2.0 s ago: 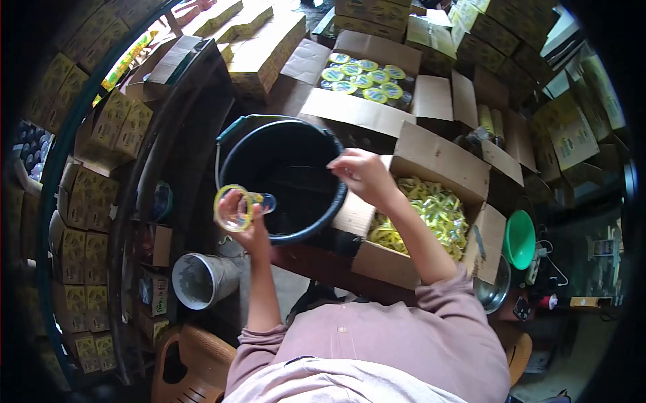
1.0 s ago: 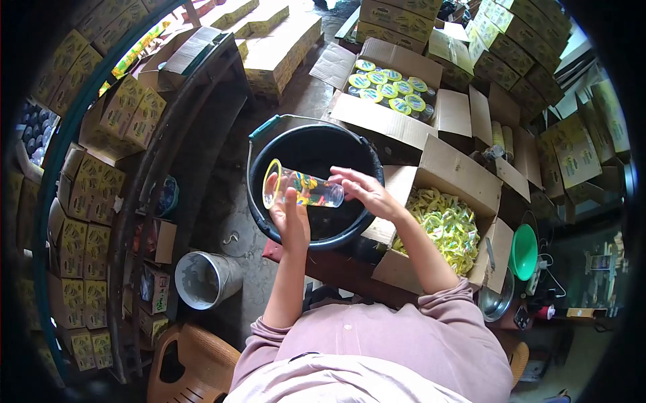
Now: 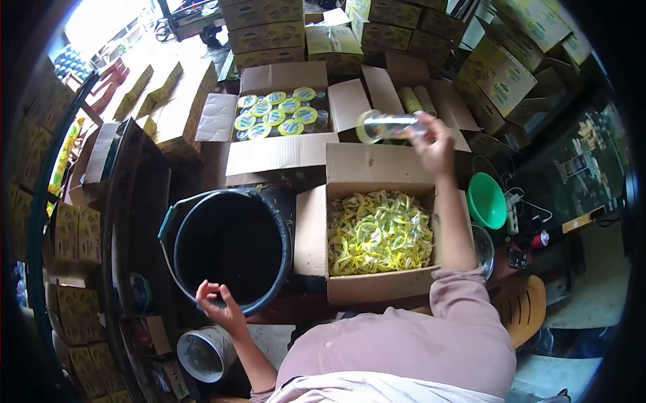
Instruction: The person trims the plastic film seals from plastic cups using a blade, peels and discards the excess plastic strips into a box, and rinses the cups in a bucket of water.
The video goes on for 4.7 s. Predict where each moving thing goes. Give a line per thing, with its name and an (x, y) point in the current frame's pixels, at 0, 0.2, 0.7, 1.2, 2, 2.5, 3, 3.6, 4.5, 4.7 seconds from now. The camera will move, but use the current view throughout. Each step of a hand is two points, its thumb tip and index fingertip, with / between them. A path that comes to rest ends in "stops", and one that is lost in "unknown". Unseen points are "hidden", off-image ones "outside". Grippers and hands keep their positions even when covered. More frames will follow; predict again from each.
clear plastic cup with yellow rim: (388, 127) (420, 112) (410, 103) hidden hidden hidden hidden hidden hidden hidden
plastic cup with yellow lemon film seal: (306, 115) (306, 115) (306, 115) (306, 115) (308, 106) (338, 159) (310, 292) (227, 269) (228, 263) (229, 262)
flat metal blade: (443, 227) (443, 227) (443, 227) (443, 227) (443, 227) (443, 227) (443, 227) (443, 225) (225, 266) (223, 268)
left hand: (221, 287)/(207, 282) (220, 285)/(207, 280) (223, 282)/(213, 279) (221, 279)/(207, 275) (227, 276)/(210, 273) (266, 278)/(225, 268) (329, 293)/(301, 265) (252, 266)/(211, 252) stops
right hand: (408, 129)/(416, 116) (429, 103)/(437, 94) (397, 119)/(405, 99) (322, 124)/(319, 106) (308, 118)/(308, 96) (345, 178)/(328, 137) (456, 237)/(459, 233) (447, 232)/(451, 231) (249, 277)/(234, 265) (248, 279)/(233, 268)

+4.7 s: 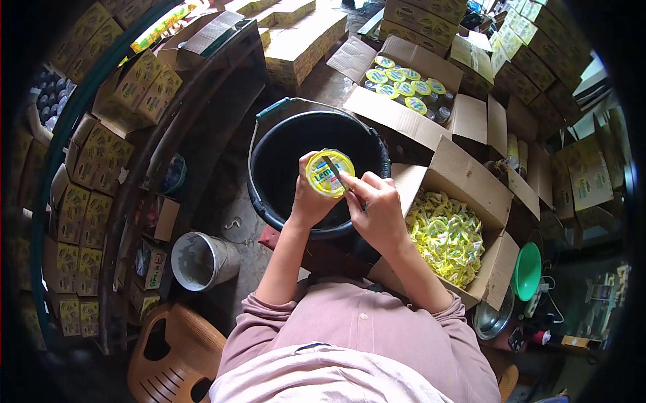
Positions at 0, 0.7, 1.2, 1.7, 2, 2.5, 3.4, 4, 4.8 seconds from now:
plastic cup with yellow lemon film seal: (329, 174) (330, 174) (339, 183) (344, 190) (344, 189) (342, 185) (303, 190) (293, 183) (291, 187)
flat metal blade: (335, 171) (339, 182) (359, 187) (356, 188) (356, 188) (379, 180) (456, 237) (497, 302) (504, 314)
left hand: (350, 187)/(321, 155) (349, 188)/(322, 155) (355, 201)/(340, 162) (356, 211)/(347, 169) (357, 209)/(348, 170) (356, 202)/(341, 165) (313, 200)/(316, 179) (293, 205)/(295, 173) (289, 209)/(289, 178)
right hand: (350, 197)/(343, 178) (358, 209)/(347, 190) (386, 190)/(370, 187) (378, 191)/(359, 193) (381, 192)/(362, 194) (408, 181)/(392, 182) (459, 254)/(467, 240) (490, 312)/(497, 308) (496, 325)/(502, 320)

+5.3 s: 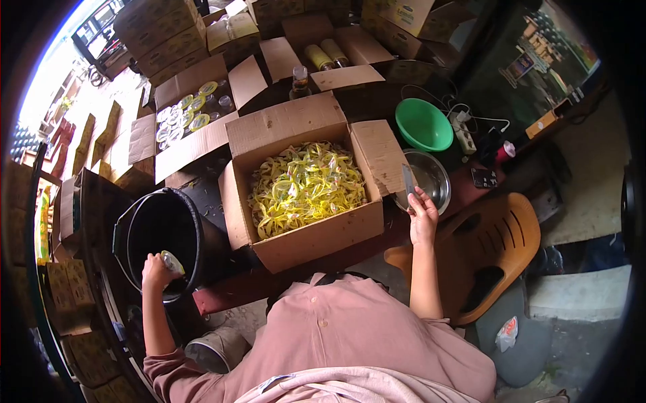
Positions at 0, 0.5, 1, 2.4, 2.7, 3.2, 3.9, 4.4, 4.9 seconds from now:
plastic cup with yellow lemon film seal: (169, 266) (175, 273) (173, 276) (176, 278) (178, 270) (235, 184) (286, 173) (286, 173) (294, 181)
flat metal blade: (409, 180) (405, 167) (380, 144) (377, 147) (383, 150) (349, 149) (300, 157) (297, 161) (302, 167)
left hand: (179, 274)/(160, 261) (186, 283)/(166, 280) (184, 281)/(165, 278) (187, 283)/(167, 284) (189, 276)/(171, 278) (236, 187)/(228, 177) (296, 195)/(273, 160) (300, 190)/(278, 160) (309, 202)/(303, 173)
right hand: (410, 196)/(414, 187) (408, 184)/(411, 175) (385, 162)/(387, 153) (383, 162)/(384, 153) (385, 164)/(387, 155) (352, 168)/(352, 160) (324, 156)/(316, 149) (321, 164)/(312, 155) (321, 167)/(306, 159)

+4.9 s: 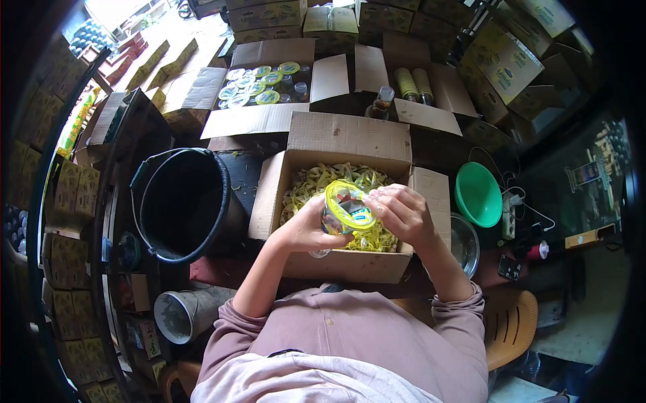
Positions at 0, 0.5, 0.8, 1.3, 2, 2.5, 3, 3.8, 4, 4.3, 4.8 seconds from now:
plastic cup with yellow lemon film seal: (343, 212) (350, 206) (350, 199) (353, 202) (352, 204) (352, 210) (347, 223) (354, 206) (353, 211) (352, 225) (348, 232)
flat metal blade: (358, 203) (370, 194) (372, 190) (364, 197) (367, 198) (364, 203) (364, 210) (364, 198) (366, 204) stops
left hand: (349, 240)/(355, 206) (355, 233)/(357, 192) (352, 221)/(346, 177) (356, 220)/(341, 182) (354, 226)/(346, 184) (357, 234)/(359, 203) (347, 254)/(363, 232) (360, 228)/(356, 189) (360, 233)/(361, 208) (363, 249)/(371, 220) (350, 255)/(371, 220)
right hand: (376, 210)/(366, 197) (385, 200)/(378, 182) (390, 197)/(381, 177) (383, 199)/(375, 182) (391, 199)/(381, 182) (382, 204)/(373, 187) (378, 211)/(368, 194) (387, 197)/(376, 183) (385, 203)/(375, 187) (383, 207)/(373, 190) (378, 209)/(371, 190)

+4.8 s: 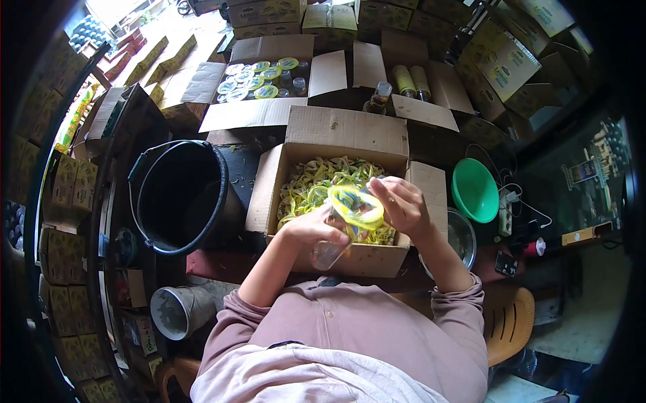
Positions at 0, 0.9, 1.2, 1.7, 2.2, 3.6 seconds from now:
plastic cup with yellow lemon film seal: (345, 221) (353, 211) (353, 224) (349, 235) (344, 231) (320, 194)
flat metal blade: (362, 195) (364, 199) (367, 199) (362, 209) (361, 201) (373, 201)
left hand: (348, 242)/(368, 209) (363, 234)/(369, 207) (358, 251)/(371, 234) (342, 259)/(370, 243) (327, 244)/(370, 241) (342, 222)/(317, 169)
right hand: (376, 198)/(369, 177) (383, 194)/(374, 179) (377, 201)/(370, 183) (374, 202)/(370, 186) (374, 194)/(371, 185) (366, 218)/(374, 212)

